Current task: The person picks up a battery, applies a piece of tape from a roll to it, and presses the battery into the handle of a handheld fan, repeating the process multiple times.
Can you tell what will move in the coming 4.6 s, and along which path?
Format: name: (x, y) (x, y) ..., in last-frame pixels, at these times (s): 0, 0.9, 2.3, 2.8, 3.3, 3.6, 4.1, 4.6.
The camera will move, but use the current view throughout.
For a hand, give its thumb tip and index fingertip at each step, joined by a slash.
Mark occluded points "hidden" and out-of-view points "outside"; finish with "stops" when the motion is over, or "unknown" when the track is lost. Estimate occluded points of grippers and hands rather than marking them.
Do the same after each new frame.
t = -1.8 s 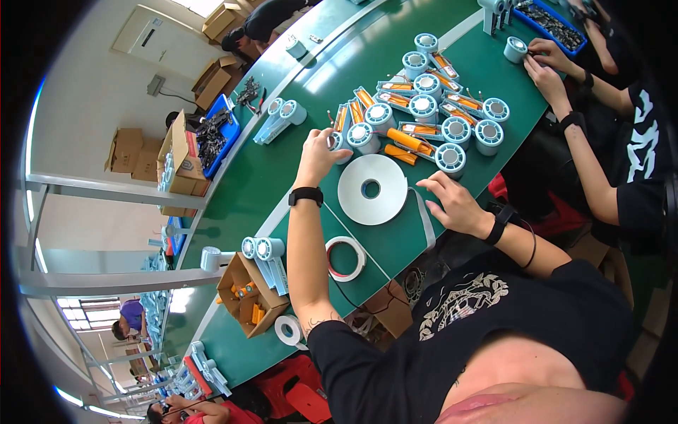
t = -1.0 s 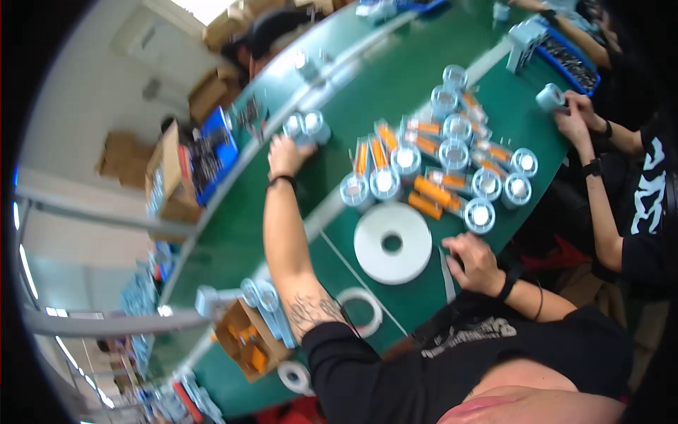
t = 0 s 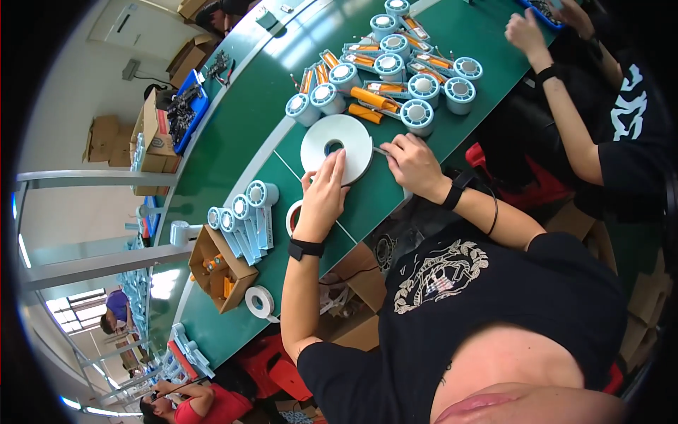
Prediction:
large white tape roll: (336, 149) (277, 213) (259, 262) (292, 212) (354, 153) stops
orange battery: (364, 113) hidden (298, 197) (319, 183) (351, 87) (374, 109) (367, 158) (377, 177)
light blue handheld fan: (262, 196) (262, 196) (262, 196) (262, 196) (262, 196) (270, 196) (332, 204) (334, 202)
left hand: (346, 190)/(343, 152) (334, 219)/(270, 197) (309, 263)/(248, 252) (340, 231)/(299, 194) (323, 184)/(319, 162) (271, 204)/(270, 183) (353, 201)/(327, 186) (347, 213)/(352, 198)
right hand: (390, 158)/(385, 148) (362, 119)/(364, 113) (315, 207)/(306, 192) (314, 183)/(292, 166) (348, 81)/(334, 65) (373, 92)/(351, 83) (366, 139)/(339, 136) (372, 156)/(355, 161)

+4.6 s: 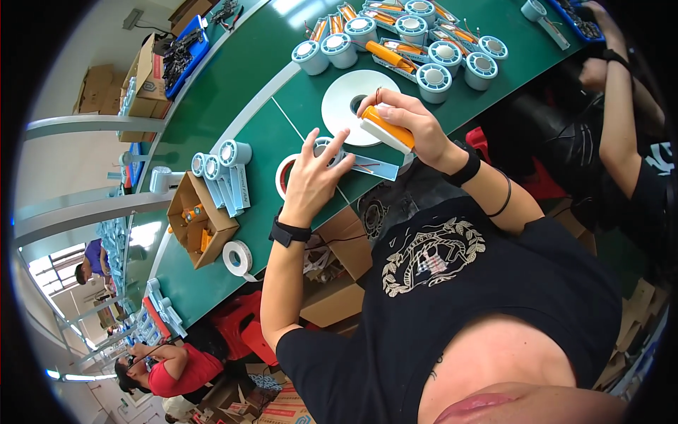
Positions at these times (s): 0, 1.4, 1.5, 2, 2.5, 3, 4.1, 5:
large white tape roll: (357, 105) (357, 105) (357, 105) (357, 105) (357, 105) (357, 105) (277, 140) (308, 137)
orange battery: (388, 128) hidden hidden (352, 164) (286, 114) (292, 62) stops
orange battery: (383, 54) (383, 54) (383, 54) (383, 54) (383, 54) (383, 54) (374, 42) (337, 65)
light blue handheld fan: (332, 154) (346, 167) (346, 169) (330, 174) (272, 149) (292, 86) stops
left hand: (341, 170)/(349, 155) (351, 149)/(350, 141) (351, 149)/(350, 141) (336, 172)/(334, 157) (293, 155)/(272, 136) (313, 85)/(283, 79) (328, 161)/(277, 119) (360, 152)/(306, 109)
right hand: (382, 109)/(361, 113) (369, 158)/(363, 152) (367, 156)/(357, 148) (360, 146)/(334, 116) (372, 92)/(351, 64) (407, 138)/(418, 128) (382, 51)/(378, 36) (327, 74)/(323, 61)

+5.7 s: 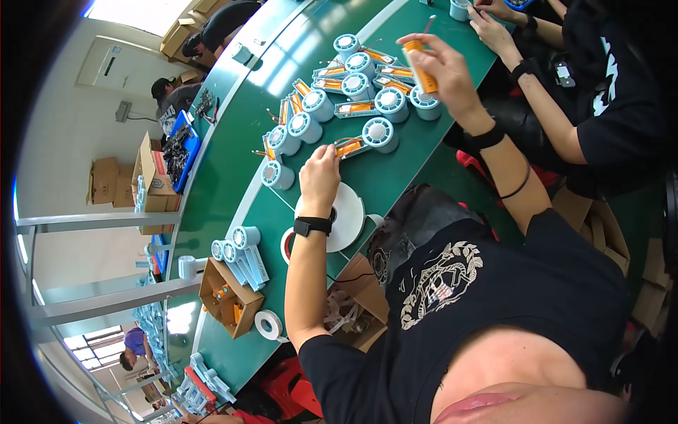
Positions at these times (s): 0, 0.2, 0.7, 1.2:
orange battery: (422, 68) (432, 82) (375, 161) (370, 174)
left hand: (338, 159)/(333, 146) (335, 154)/(334, 143) (299, 183)/(298, 167) (251, 238)/(246, 216)
right hand: (404, 55)/(391, 43) (425, 70)/(411, 60) (361, 155)/(350, 143) (364, 164)/(352, 158)

